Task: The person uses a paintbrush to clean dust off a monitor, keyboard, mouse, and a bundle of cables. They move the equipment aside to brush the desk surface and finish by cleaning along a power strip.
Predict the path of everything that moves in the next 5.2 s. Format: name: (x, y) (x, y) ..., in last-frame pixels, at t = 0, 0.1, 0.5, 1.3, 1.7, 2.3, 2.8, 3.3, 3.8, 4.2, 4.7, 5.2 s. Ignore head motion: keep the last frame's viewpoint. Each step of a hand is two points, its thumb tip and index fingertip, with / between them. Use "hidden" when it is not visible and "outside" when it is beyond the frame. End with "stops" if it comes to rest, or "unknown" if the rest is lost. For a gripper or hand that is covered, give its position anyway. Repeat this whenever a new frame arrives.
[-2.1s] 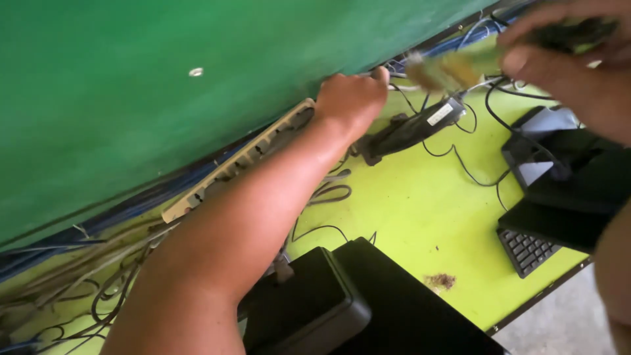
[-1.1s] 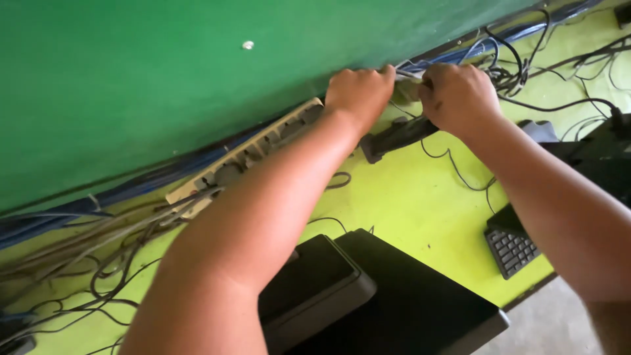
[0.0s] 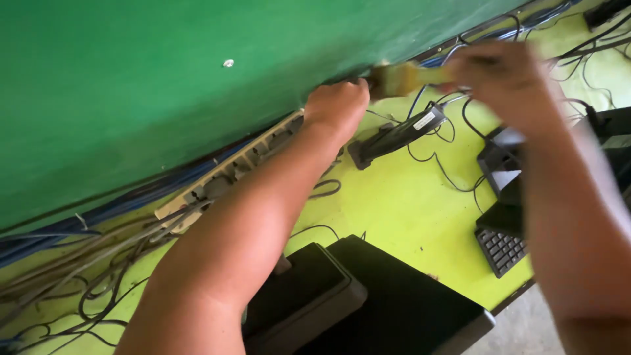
yellow-green paintbrush: (424, 76) (482, 63) (461, 65) (405, 78) (480, 102) (424, 127) (376, 149) (332, 168) (341, 174) (374, 177) (488, 147) (436, 106)
bundle of blue, grey and white cables: (369, 81) (377, 84) (371, 88) (357, 85) (378, 84) (386, 72) (392, 76) (377, 83) (369, 91) (369, 92) (354, 102) (376, 78)
beige power strip: (233, 166) (233, 168) (227, 169) (227, 171) (232, 170) (227, 165) (226, 164) (221, 166) (225, 168) (231, 165) (228, 173) (256, 143)
left hand: (351, 99)/(352, 96) (349, 102)/(352, 96) (341, 108)/(350, 94) (341, 103)/(346, 91) (355, 95)/(357, 92) (360, 85)/(364, 81) (367, 72)/(368, 80) (354, 82)/(354, 87) (345, 96)/(353, 93) (349, 102)/(348, 101) (334, 114)/(333, 117) (346, 93)/(346, 86)
right hand: (468, 63)/(461, 67) (502, 51)/(492, 50) (492, 57)/(485, 65) (441, 67)/(440, 65) (500, 112)/(498, 100) (377, 116)/(394, 114) (365, 127)/(378, 127) (349, 184)/(352, 179) (334, 192)/(341, 171) (389, 211)/(381, 183) (486, 176)/(501, 155) (447, 124)/(449, 105)

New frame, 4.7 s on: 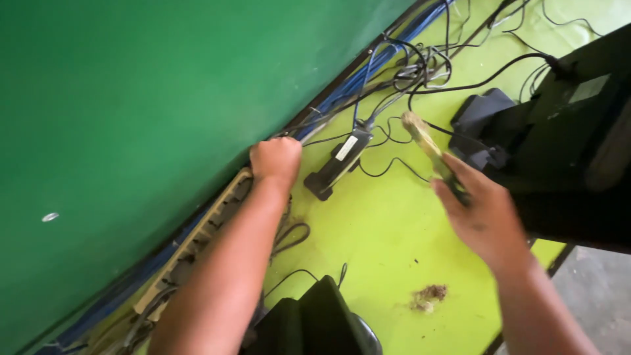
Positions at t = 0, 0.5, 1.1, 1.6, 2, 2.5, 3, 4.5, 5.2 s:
yellow-green paintbrush: (432, 153) (378, 117) (399, 89) (419, 115) (413, 111) (438, 122) (347, 121) hidden (338, 129)
bundle of blue, grey and white cables: (302, 132) (304, 111) (305, 114) (306, 114) (308, 114) (306, 116) (304, 116) stops
beige power strip: (195, 242) (201, 216) (199, 221) (199, 219) (197, 221) (193, 225) (187, 235) (185, 230) (179, 231)
left hand: (285, 150)/(286, 152) (279, 136)/(278, 128) (280, 134)/(278, 129) (281, 134)/(281, 129) (282, 136)/(280, 131) (285, 135)/(285, 132) (284, 132)/(283, 132) (279, 129)/(279, 129) (278, 130)/(278, 129)
right hand: (437, 184)/(449, 156) (394, 132)/(391, 112) (390, 113)/(387, 95) (413, 137)/(415, 120) (406, 133)/(404, 119) (444, 132)/(442, 115) (361, 128)/(358, 114) (331, 117)/(347, 111) (358, 126)/(355, 134)

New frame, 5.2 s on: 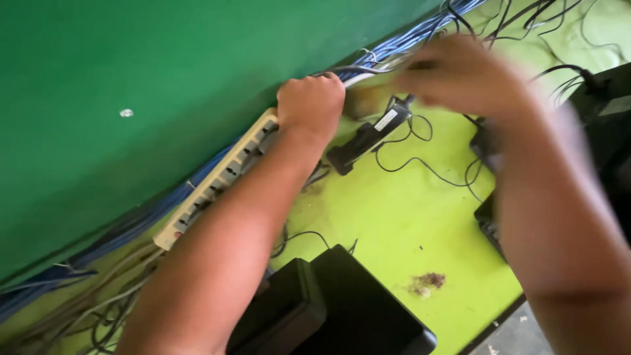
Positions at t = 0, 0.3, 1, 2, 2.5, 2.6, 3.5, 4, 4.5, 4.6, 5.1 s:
yellow-green paintbrush: (389, 91) (497, 118) (434, 112) (427, 173) (467, 149) (461, 121) (430, 193) (324, 192) (325, 208) (328, 213) (325, 204)
bundle of blue, grey and white cables: (347, 76) (344, 75) (345, 76) (344, 77) (348, 75) (348, 72) (345, 81) (341, 90) stops
beige power strip: (219, 179) (222, 178) (233, 168) (241, 162) (242, 159) (242, 159) (226, 171) (216, 176) (216, 179) (218, 175) (217, 171)
left hand: (323, 89)/(323, 88) (322, 91)/(323, 89) (319, 98)/(320, 90) (320, 97)/(322, 91) (322, 95)/(323, 88) (323, 93)/(323, 88) (321, 95)/(317, 98) (317, 102)/(319, 98) (311, 103)/(313, 94) stops
right hand: (413, 89)/(406, 98) (506, 124)/(506, 113) (452, 140)/(448, 124) (439, 187)/(430, 165) (463, 168)/(459, 150) (464, 143)/(466, 125) (445, 202)/(445, 187) (341, 222)/(332, 197) (334, 238)/(330, 214) (338, 243)/(333, 221) (337, 228)/(331, 208)

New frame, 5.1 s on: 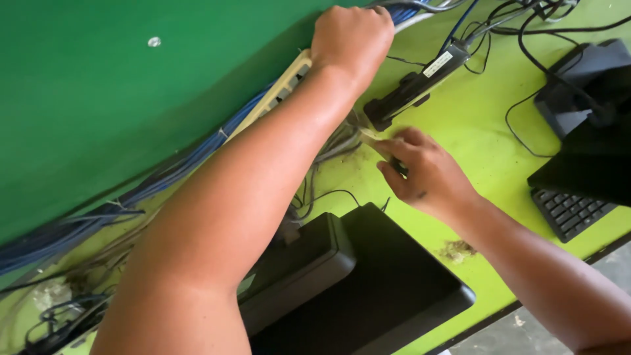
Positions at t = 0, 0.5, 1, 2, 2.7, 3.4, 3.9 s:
yellow-green paintbrush: (373, 141) (371, 94) (353, 112) (359, 109) (386, 135) stops
bundle of blue, grey and white cables: (398, 14) (402, 10) (396, 21) (387, 23) (389, 23) (384, 29) (378, 30)
beige power strip: (262, 105) (296, 82) (297, 77) (286, 84) (280, 82) (273, 91) (252, 130)
left hand: (364, 31)/(368, 15) (370, 31)/(374, 24) (364, 34)/(369, 24) (355, 39)/(362, 31) (355, 32)/(360, 28) (356, 32)/(359, 31) (350, 54)/(356, 38)
right hand: (384, 167)/(379, 145) (378, 140)/(365, 115) (356, 144)/(352, 113) (369, 161)/(350, 137) (389, 171)/(376, 153) (391, 176)/(386, 164) (389, 170)/(377, 156)

